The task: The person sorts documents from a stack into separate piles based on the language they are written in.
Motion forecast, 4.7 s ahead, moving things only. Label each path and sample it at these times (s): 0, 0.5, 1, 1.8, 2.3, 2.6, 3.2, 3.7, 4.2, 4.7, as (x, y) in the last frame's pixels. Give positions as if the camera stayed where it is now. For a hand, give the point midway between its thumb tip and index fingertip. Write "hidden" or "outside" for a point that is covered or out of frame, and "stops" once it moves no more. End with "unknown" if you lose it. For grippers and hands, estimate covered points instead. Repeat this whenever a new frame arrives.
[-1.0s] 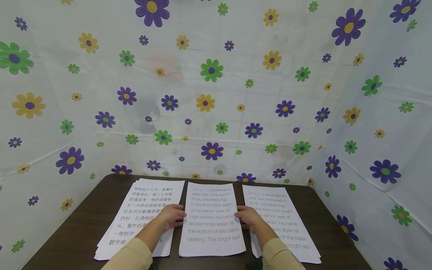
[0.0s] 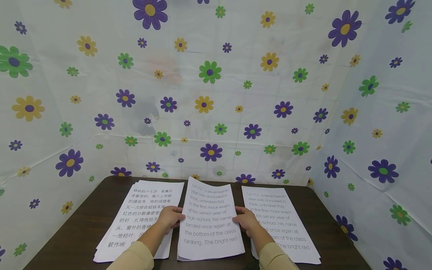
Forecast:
white sheet with English text: (210, 216) (210, 214) (211, 206) (216, 206) (228, 206) (237, 207) (249, 209) (261, 212) (270, 216) (273, 220)
left hand: (182, 217) (182, 213) (183, 208) (188, 206) (200, 206) (208, 207) (220, 208) (231, 211) (242, 217) (249, 221)
right hand: (234, 216) (233, 217) (235, 212) (243, 208) (255, 210) (263, 210) (276, 212) (289, 213) (296, 217) (300, 218)

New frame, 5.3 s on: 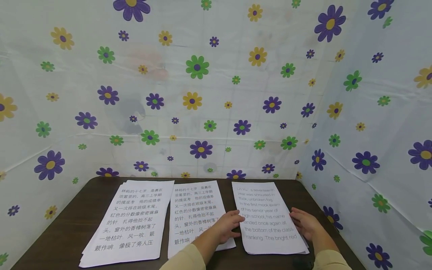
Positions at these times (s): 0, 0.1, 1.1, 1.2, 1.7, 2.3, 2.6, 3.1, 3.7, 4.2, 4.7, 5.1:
left hand: (242, 217) (242, 217) (215, 209) (211, 207) (192, 204) (172, 204) (169, 207) (168, 209) (171, 211) (175, 215) stops
right hand: (293, 212) (294, 212) (281, 205) (278, 204) (264, 201) (246, 200) (237, 201) (230, 205) (228, 210) stops

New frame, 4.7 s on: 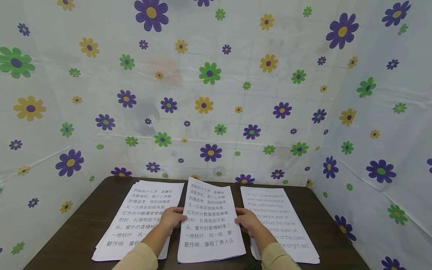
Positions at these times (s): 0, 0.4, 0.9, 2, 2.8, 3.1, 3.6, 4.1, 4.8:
white sheet with Chinese text: (211, 218) (211, 216) (212, 212) (211, 208) (205, 206) (199, 205) (187, 207) (172, 208) (155, 213)
left hand: (184, 217) (184, 214) (185, 211) (183, 207) (177, 204) (171, 204) (157, 206) (143, 207) (125, 212)
right hand: (236, 217) (236, 217) (237, 214) (235, 211) (231, 206) (226, 206) (214, 207) (201, 207) (184, 211)

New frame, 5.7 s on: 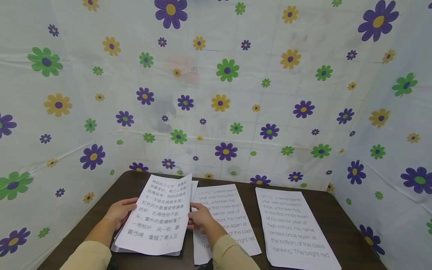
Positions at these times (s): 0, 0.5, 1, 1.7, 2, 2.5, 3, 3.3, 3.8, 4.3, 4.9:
left hand: (134, 204) (129, 202) (129, 201) (142, 197) (152, 196) (171, 202) (183, 208) (188, 210) (192, 215) (192, 215) (196, 219)
right hand: (188, 211) (185, 214) (184, 213) (194, 208) (199, 207) (212, 207) (229, 207) (237, 207) (249, 210) (249, 213) (249, 216)

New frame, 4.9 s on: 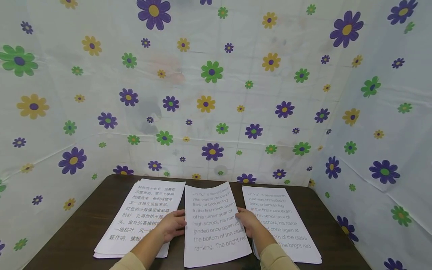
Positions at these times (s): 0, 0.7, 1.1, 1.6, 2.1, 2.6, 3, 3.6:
white sheet with English text: (213, 222) (215, 215) (221, 209) (235, 207) (251, 207) (264, 210) (270, 213) hidden
left hand: (184, 220) (186, 214) (192, 208) (206, 205) (221, 205) (234, 207) (240, 211) unknown
right hand: (236, 213) (241, 212) (249, 207) (262, 205) (278, 206) (291, 207) (296, 210) unknown

